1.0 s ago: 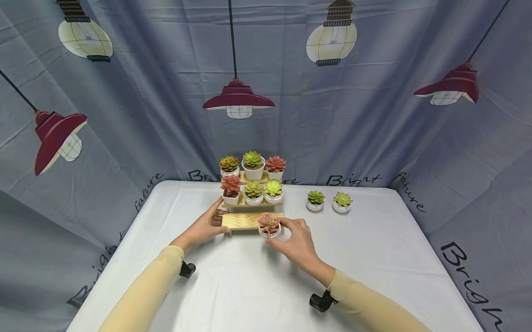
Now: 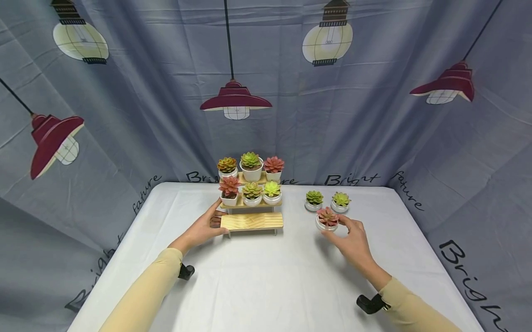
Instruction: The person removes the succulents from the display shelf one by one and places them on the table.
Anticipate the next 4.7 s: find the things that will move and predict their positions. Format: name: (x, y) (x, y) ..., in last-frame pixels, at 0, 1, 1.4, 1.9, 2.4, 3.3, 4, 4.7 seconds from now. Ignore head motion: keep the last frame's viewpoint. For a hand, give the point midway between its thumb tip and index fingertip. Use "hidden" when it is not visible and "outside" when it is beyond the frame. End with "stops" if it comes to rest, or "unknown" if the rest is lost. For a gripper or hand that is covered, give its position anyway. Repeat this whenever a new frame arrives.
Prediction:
pink succulent in round white pot: (327, 219) (375, 202) (372, 198) (373, 199) (371, 201) stops
right hand: (335, 223) (383, 206) (381, 202) (382, 203) (380, 206) (379, 208) stops

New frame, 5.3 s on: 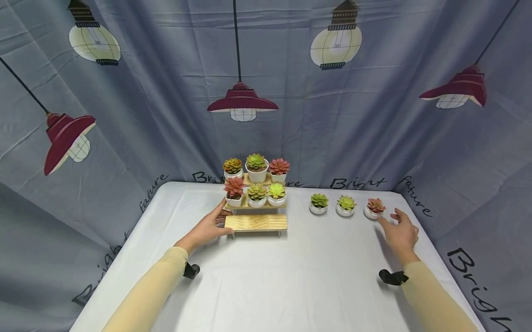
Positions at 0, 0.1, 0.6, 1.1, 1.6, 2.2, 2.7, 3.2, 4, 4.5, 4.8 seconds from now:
right hand: (396, 214) (398, 212) (380, 201) (350, 199) (328, 199) (310, 201) (297, 202) (289, 199) (284, 196) stops

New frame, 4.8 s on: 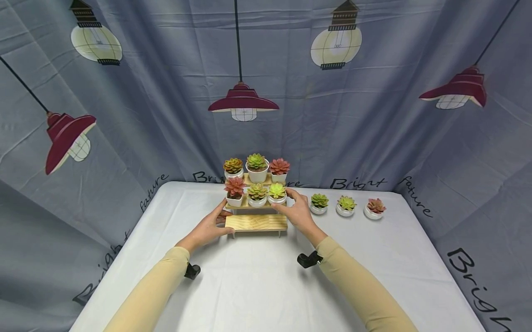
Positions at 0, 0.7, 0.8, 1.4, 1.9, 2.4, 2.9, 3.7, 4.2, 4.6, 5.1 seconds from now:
lime-green succulent in white pot: (277, 195) (278, 195) (278, 195) (278, 195) (285, 195) (299, 198) (312, 207) (320, 222) (321, 226) stops
right hand: (283, 196) (283, 196) (283, 196) (284, 196) (291, 197) (305, 201) (320, 210) (327, 224) (328, 229) stops

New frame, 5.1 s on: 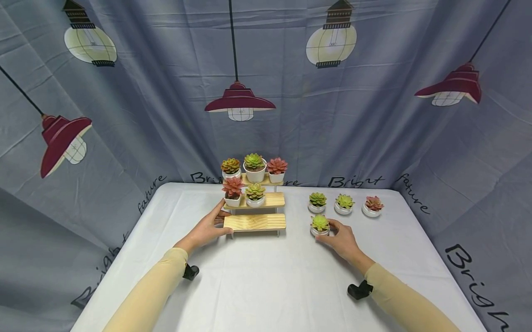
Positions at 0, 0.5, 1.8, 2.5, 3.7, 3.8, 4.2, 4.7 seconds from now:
right hand: (327, 229) (328, 229) (343, 216) (324, 205) (273, 198) (271, 198) (265, 198) (264, 198)

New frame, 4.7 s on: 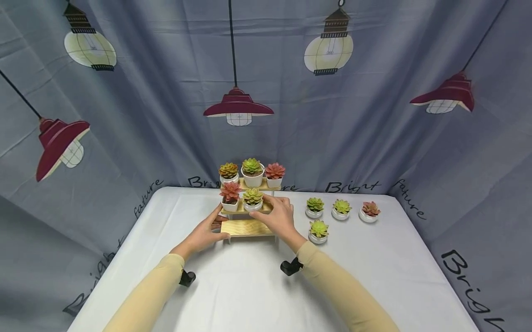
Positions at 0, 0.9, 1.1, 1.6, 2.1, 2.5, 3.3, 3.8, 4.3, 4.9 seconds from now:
olive-green succulent in white pot: (253, 200) (253, 200) (253, 199) (253, 200) (253, 199) (255, 198) (271, 200) (297, 201) (319, 203) (344, 213)
right hand: (262, 203) (259, 203) (259, 203) (258, 203) (259, 203) (260, 202) (278, 203) (303, 205) (326, 207) (351, 216)

